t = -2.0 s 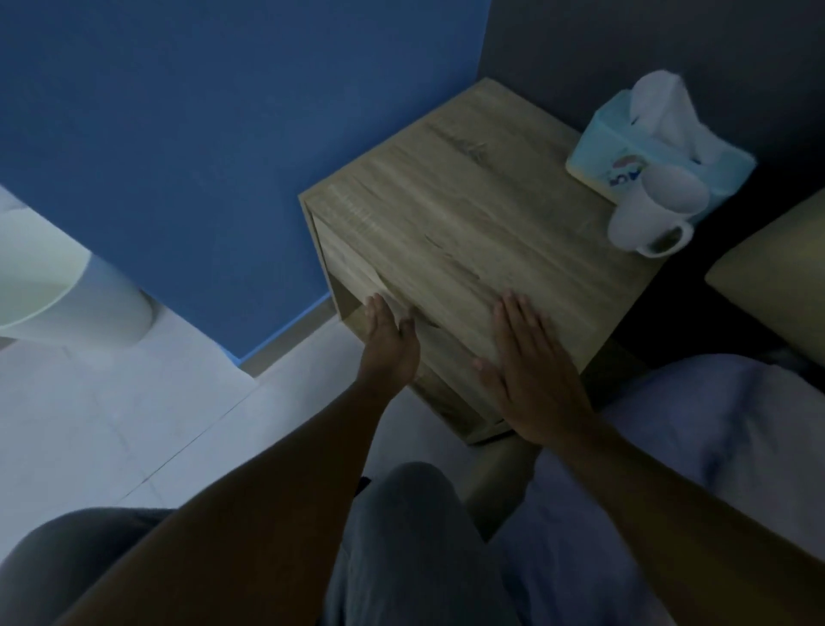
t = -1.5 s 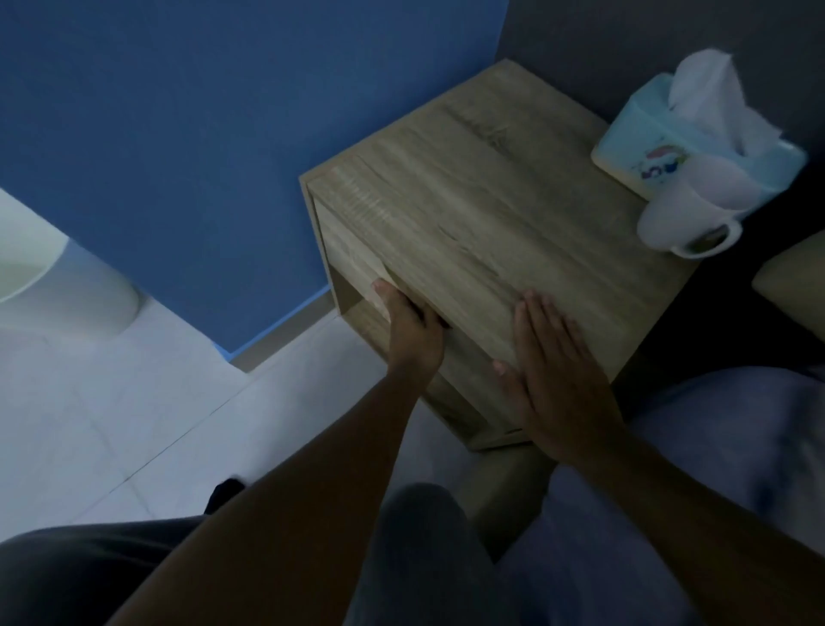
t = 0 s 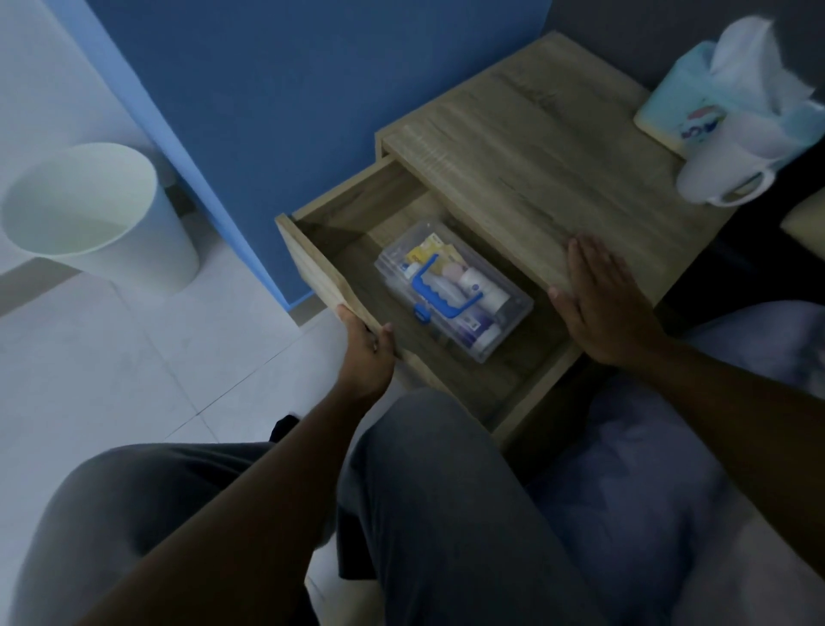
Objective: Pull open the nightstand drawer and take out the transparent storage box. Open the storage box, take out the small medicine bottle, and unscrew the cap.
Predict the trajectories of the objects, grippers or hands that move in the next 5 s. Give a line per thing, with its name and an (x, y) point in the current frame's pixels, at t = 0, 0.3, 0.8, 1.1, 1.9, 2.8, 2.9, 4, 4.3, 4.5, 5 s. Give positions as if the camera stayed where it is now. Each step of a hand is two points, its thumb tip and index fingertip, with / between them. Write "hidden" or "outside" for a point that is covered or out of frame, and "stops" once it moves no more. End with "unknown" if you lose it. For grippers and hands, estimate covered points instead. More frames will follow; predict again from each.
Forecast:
wooden nightstand drawer: (419, 316) (416, 318) (440, 307) stops
clear storage box with blue handle: (454, 289) (454, 289) (454, 289) (457, 287) (444, 274) (494, 126) (493, 124) (492, 98) stops
left hand: (393, 321)/(344, 299) (392, 325)/(337, 295) (415, 278)/(399, 227) (426, 250)/(405, 218) (391, 205)/(383, 226) (423, 52)/(432, 58) (426, 51)/(431, 52) (463, 111)/(463, 127) (464, 110)/(455, 132) (446, 142)/(446, 138) (452, 154)/(446, 114)
right hand: (555, 288)/(575, 244) (555, 287)/(577, 243) (468, 340)/(506, 292) (469, 311)/(531, 289) (475, 306)/(530, 287) (550, 141)/(582, 127) (548, 138)/(582, 122) (552, 131)/(567, 92) (555, 128)/(569, 90) (552, 128)/(567, 89) (512, 158)/(564, 86)

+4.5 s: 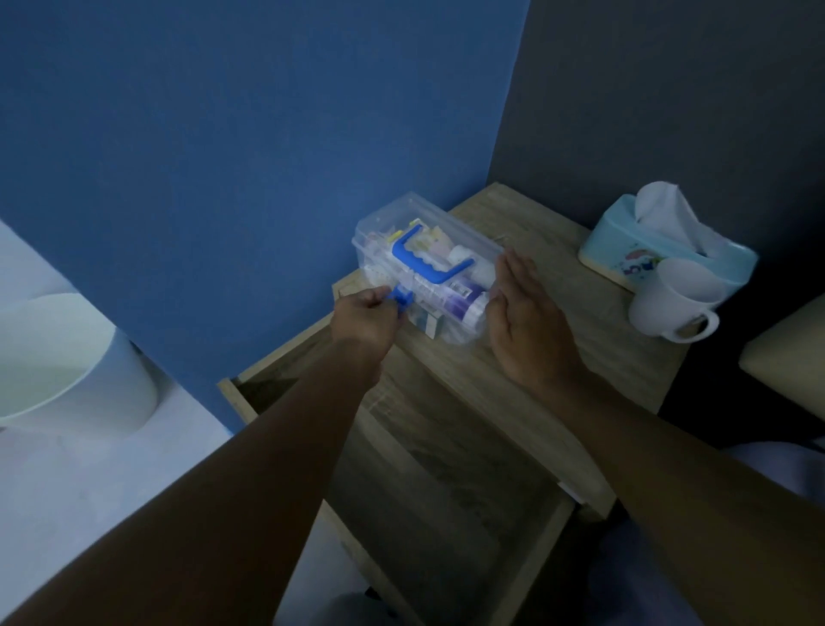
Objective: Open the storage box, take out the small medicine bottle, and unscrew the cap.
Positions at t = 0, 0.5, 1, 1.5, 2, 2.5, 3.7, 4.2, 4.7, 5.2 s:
small clear medicine bottle: hidden hidden hidden hidden hidden hidden (489, 273) (495, 324) (504, 369) (516, 380)
pink bottle cap: hidden hidden (439, 249) (439, 249) (439, 249) (437, 245) (490, 265) (504, 314) (514, 360) (525, 373)
left hand: (396, 300)/(398, 294) (402, 313)/(395, 274) (405, 311)/(394, 245) (389, 314)/(393, 246) (386, 314)/(395, 246) (387, 313)/(395, 247) (413, 284)/(421, 254) (484, 325)/(504, 324) (487, 355)/(518, 359) (503, 363)/(522, 372)
right hand: (495, 291)/(505, 254) (459, 321)/(501, 252) (537, 206)/(523, 215) (587, 206)/(590, 186) (567, 232)/(572, 198) (432, 248)/(430, 233) (486, 280)/(478, 248) (503, 323)/(495, 293) (512, 380)/(504, 298) (512, 391)/(502, 332)

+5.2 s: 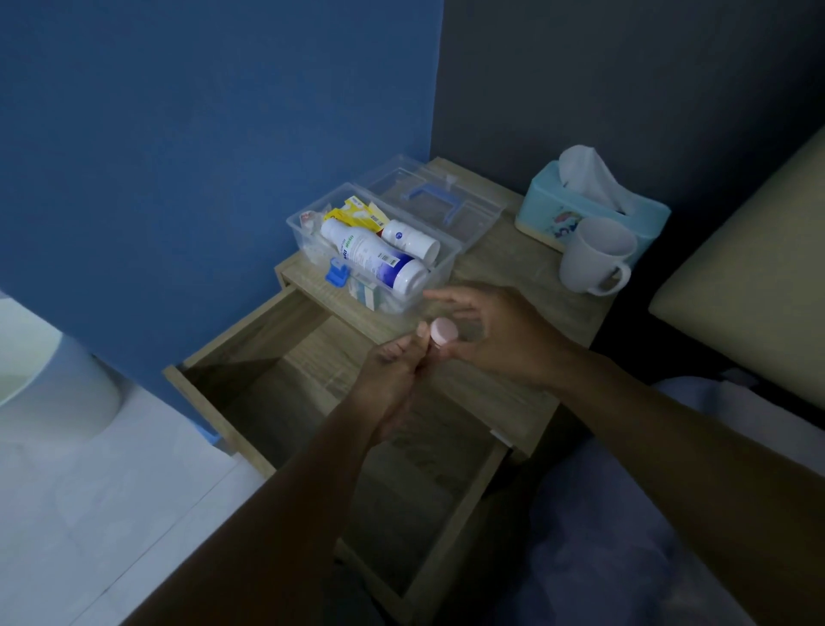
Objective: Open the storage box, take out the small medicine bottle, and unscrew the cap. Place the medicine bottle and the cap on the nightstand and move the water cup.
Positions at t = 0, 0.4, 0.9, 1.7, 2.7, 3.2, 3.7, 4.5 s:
small clear medicine bottle: (440, 339) (440, 329) (459, 333) (487, 344) stops
pink bottle cap: (443, 330) (446, 319) (526, 334) (517, 362) stops
white mug: (597, 256) (597, 256) (597, 256) (597, 256) (594, 249) (594, 250) (548, 259) (532, 291)
left hand: (427, 325)/(451, 333) (428, 320)/(456, 330) (461, 335)/(462, 315) (490, 347)/(488, 318) (463, 357)/(452, 314) (461, 362)/(451, 316) stops
right hand: (432, 349)/(422, 295) (448, 331)/(432, 301) (506, 344)/(521, 331) (511, 369)/(523, 351) (577, 252)/(625, 222) (570, 245)/(618, 232) (524, 266)/(565, 234) (507, 308)/(553, 264)

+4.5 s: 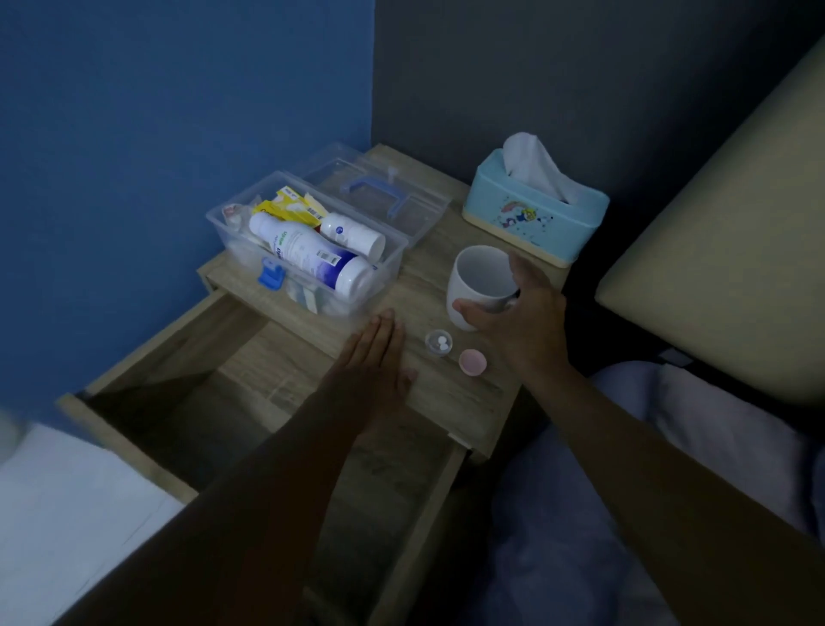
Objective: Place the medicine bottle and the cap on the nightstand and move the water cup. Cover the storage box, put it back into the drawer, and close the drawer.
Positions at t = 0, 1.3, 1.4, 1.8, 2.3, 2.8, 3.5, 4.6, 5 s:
left hand: (414, 369)/(399, 319) (234, 328)/(220, 254) (235, 317)/(223, 238) (246, 309)/(229, 228) (266, 328)/(244, 258) (275, 276)/(254, 265) (263, 250)/(256, 248) (227, 223)/(204, 202) (246, 182)/(229, 176)
right hand: (458, 304)/(502, 256) (414, 194)/(422, 201) (420, 183)/(430, 188) (383, 170)/(413, 143) (339, 285)/(345, 242) (333, 274)/(331, 244) (331, 275)/(331, 246) (332, 280)/(384, 225) (314, 260)/(366, 213)

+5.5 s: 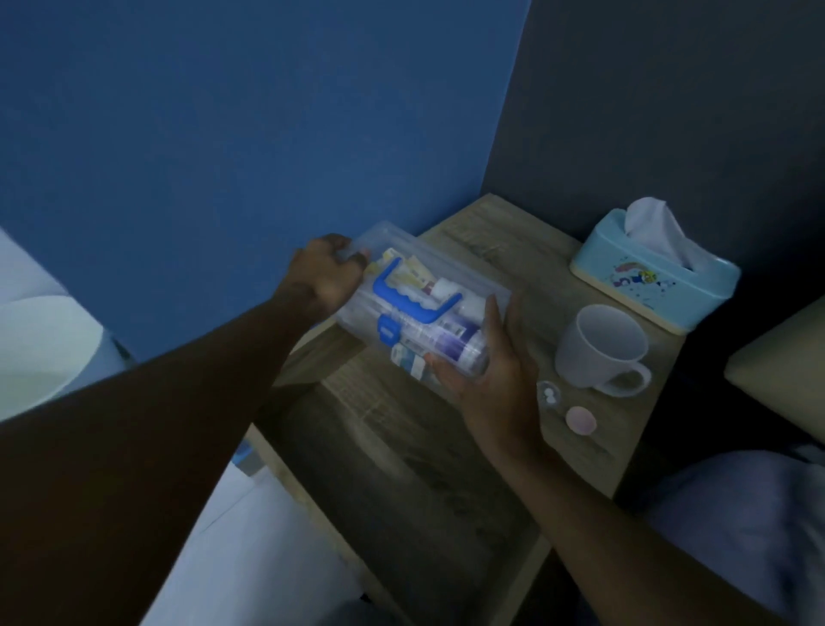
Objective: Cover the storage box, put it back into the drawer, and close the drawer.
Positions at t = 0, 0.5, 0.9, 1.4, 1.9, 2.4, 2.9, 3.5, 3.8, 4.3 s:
wooden nightstand drawer: (393, 471) (393, 471) (393, 471) (393, 471) (393, 471) (393, 471) (393, 471) (387, 473) (399, 460) (423, 428)
clear storage box with blue handle: (423, 303) (352, 506) (358, 509) (388, 465) (393, 477) (399, 512) stops
left hand: (365, 247)/(350, 241) (313, 334)/(303, 324) (332, 384)/(331, 370) (347, 404)/(350, 395) (358, 440)/(345, 379) (348, 457)/(340, 383) (320, 485)/(280, 414) (332, 486)/(301, 459) (379, 465)/(337, 429) (430, 415)/(379, 390)
right hand: (434, 354)/(491, 293) (386, 483)/(450, 410) (381, 532)/(431, 465) (397, 514)/(434, 454) (396, 518)/(430, 453) (401, 506)/(424, 455) (517, 479)/(518, 425) (540, 492)/(524, 437) (544, 488)/(522, 436) (535, 473)/(521, 431)

